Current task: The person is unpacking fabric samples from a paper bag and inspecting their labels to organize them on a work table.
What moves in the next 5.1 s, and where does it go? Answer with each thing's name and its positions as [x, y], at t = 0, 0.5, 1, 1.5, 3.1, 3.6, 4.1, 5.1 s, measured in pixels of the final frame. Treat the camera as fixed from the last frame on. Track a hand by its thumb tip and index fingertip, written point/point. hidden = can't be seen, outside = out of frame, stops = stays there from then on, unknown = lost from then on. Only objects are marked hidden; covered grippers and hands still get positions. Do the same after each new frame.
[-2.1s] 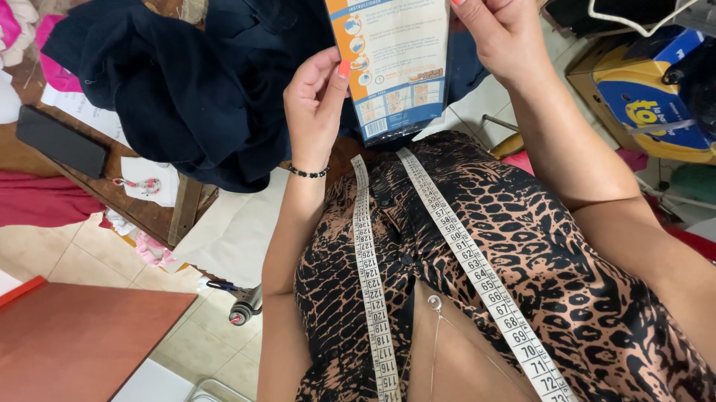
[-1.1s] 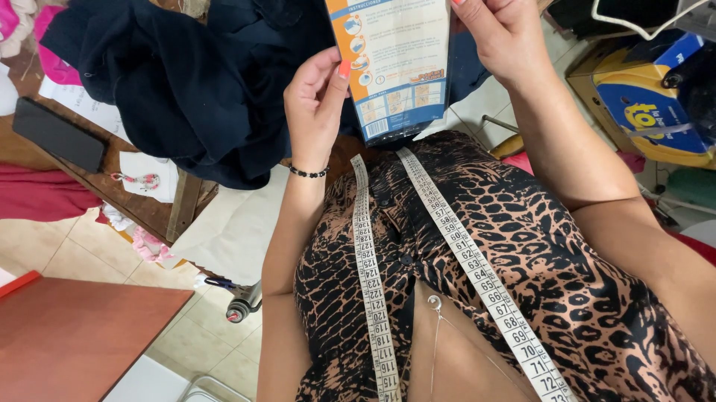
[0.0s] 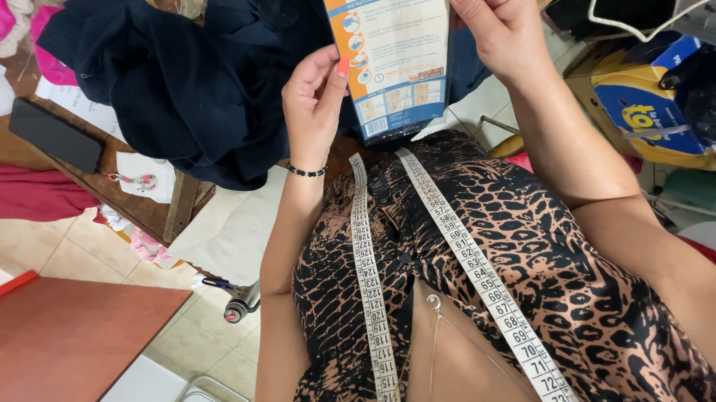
orange and blue instruction card with denim patch: [390, 45] [391, 45] [391, 45] [391, 44] [396, 43] [397, 43] [396, 56] [386, 74]
clear plastic sleeve: [390, 49] [391, 49] [391, 49] [391, 48] [396, 47] [397, 47] [396, 60] [387, 77]
left hand: [344, 69]/[344, 50] [345, 69]/[345, 49] [346, 69]/[346, 50] [346, 70]/[344, 50] [362, 82]/[358, 53] [361, 84]/[358, 54] [354, 84]/[350, 55] [339, 83]/[332, 54]
right hand: outside/[440, 2] outside/[442, 2] outside/[448, 5] outside/[448, 7] outside/[454, 2] outside/[456, 1] [463, 21]/[461, 36] [437, 88]/[429, 68]

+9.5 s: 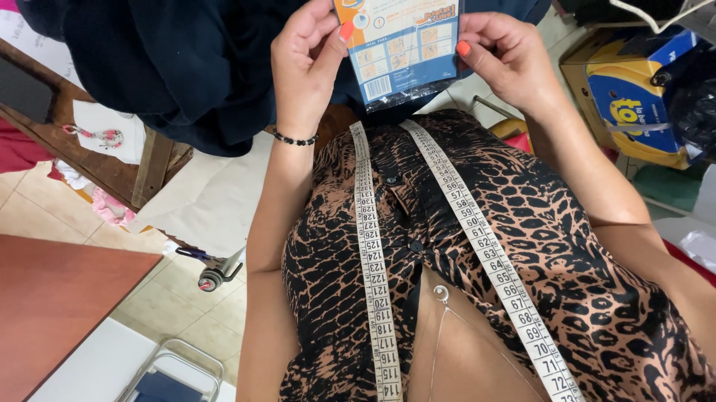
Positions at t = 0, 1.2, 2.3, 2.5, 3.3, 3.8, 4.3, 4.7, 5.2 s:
left hand: [347, 29]/outside [349, 31]/outside [353, 33]/outside [353, 33]/outside [352, 35]/outside [354, 34]/outside [355, 34]/[345, 0] [354, 36]/[347, 1] [341, 49]/[353, 29]
right hand: [460, 47]/[447, 28] [458, 48]/[447, 28] [459, 46]/[448, 27] [460, 46]/[449, 26] [459, 47]/[447, 26] [458, 47]/[448, 26] [458, 48]/[448, 28] [457, 49]/[445, 28] outside

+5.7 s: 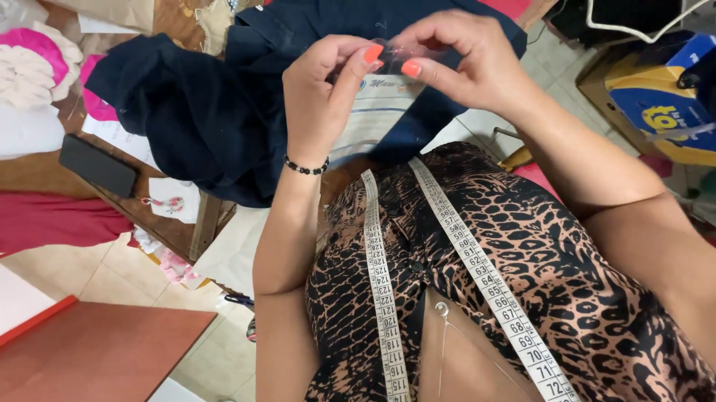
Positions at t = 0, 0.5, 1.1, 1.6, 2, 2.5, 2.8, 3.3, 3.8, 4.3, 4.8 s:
orange and blue instruction card with denim patch: [371, 112] [388, 120] [386, 116] [386, 131] [387, 143] [380, 184] [372, 217] [341, 132] [389, 139] [394, 119] [398, 109]
clear plastic sleeve: [374, 103] [384, 109] [375, 83] [381, 86] [376, 124] [386, 205] [394, 251] [351, 133] [392, 141] [374, 138] [329, 173]
left hand: [372, 48]/[377, 50] [369, 45]/[381, 71] [399, 121]/[373, 60] [375, 122]/[380, 82] [394, 134]/[388, 117] [408, 263]/[400, 250] [372, 298]/[365, 304] [377, 159]/[353, 180] [371, 143]/[357, 114] [337, 144]/[312, 160] [367, 129]/[344, 115]
right hand: [406, 64]/[400, 53] [380, 53]/[403, 64] [416, 72]/[395, 86] [386, 99]/[389, 82] [400, 124]/[396, 110] [404, 246]/[413, 238] [440, 233]/[457, 230] [418, 118]/[401, 119] [391, 111]/[393, 109] [442, 65]/[446, 61] [443, 43]/[448, 51]

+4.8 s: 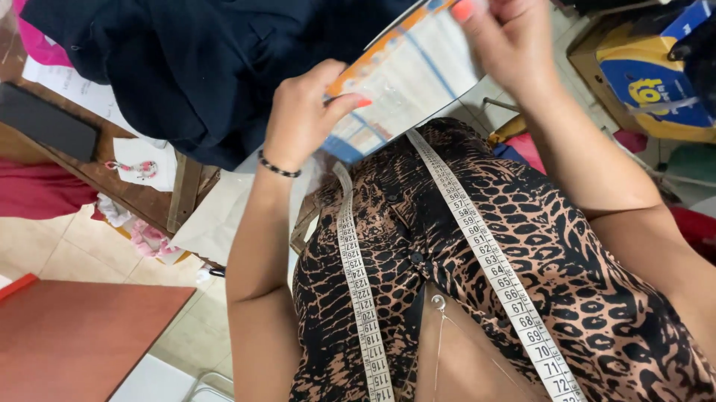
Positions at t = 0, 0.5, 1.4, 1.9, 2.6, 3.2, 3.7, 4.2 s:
orange and blue instruction card with denim patch: [403, 78] [379, 46] [367, 47] [368, 64] [376, 61] [375, 59] [377, 59] [383, 56]
clear plastic sleeve: [324, 145] [329, 148] [354, 138] [358, 158] [361, 139] [348, 141] stops
left hand: [368, 99]/[343, 81] [329, 87]/[334, 70] [355, 71]/[358, 81] [379, 112]/[370, 60] [347, 75]/[341, 95] [340, 84]/[347, 76] [344, 85]/[353, 72] [343, 85]/[343, 95]
right hand: [459, 5]/[462, 15] [394, 55]/[396, 45] [397, 69]/[404, 66] [363, 98]/[384, 76] [370, 71]/[391, 76] stops

